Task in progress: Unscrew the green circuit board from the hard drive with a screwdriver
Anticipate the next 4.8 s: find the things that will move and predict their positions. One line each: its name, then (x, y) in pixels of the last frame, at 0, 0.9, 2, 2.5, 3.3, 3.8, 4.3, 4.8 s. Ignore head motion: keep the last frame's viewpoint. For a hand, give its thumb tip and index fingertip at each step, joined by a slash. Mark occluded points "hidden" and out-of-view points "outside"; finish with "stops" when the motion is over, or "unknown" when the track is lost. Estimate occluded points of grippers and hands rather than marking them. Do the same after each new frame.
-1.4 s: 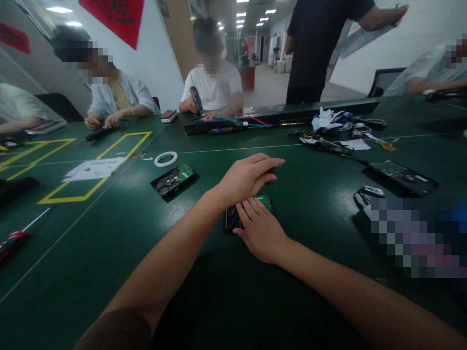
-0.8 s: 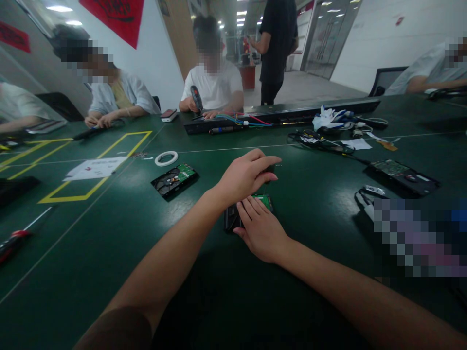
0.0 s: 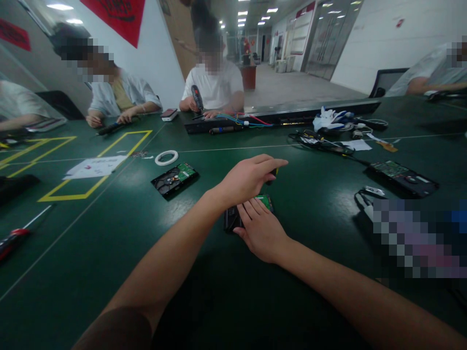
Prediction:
black and yellow screwdriver: (273, 173) hidden (262, 165) (263, 166) (262, 175) stops
left hand: (270, 173)/(289, 164) (271, 173)/(277, 160) (269, 172)/(277, 147) (271, 175)/(275, 142) (252, 213)/(250, 188) (252, 229)/(253, 199) stops
right hand: (234, 228)/(237, 203) (235, 228)/(235, 203) (274, 155)/(273, 162) (281, 132)/(277, 141) (258, 160)/(254, 169) (265, 158)/(258, 166) (265, 159)/(259, 167) (265, 159)/(262, 164)

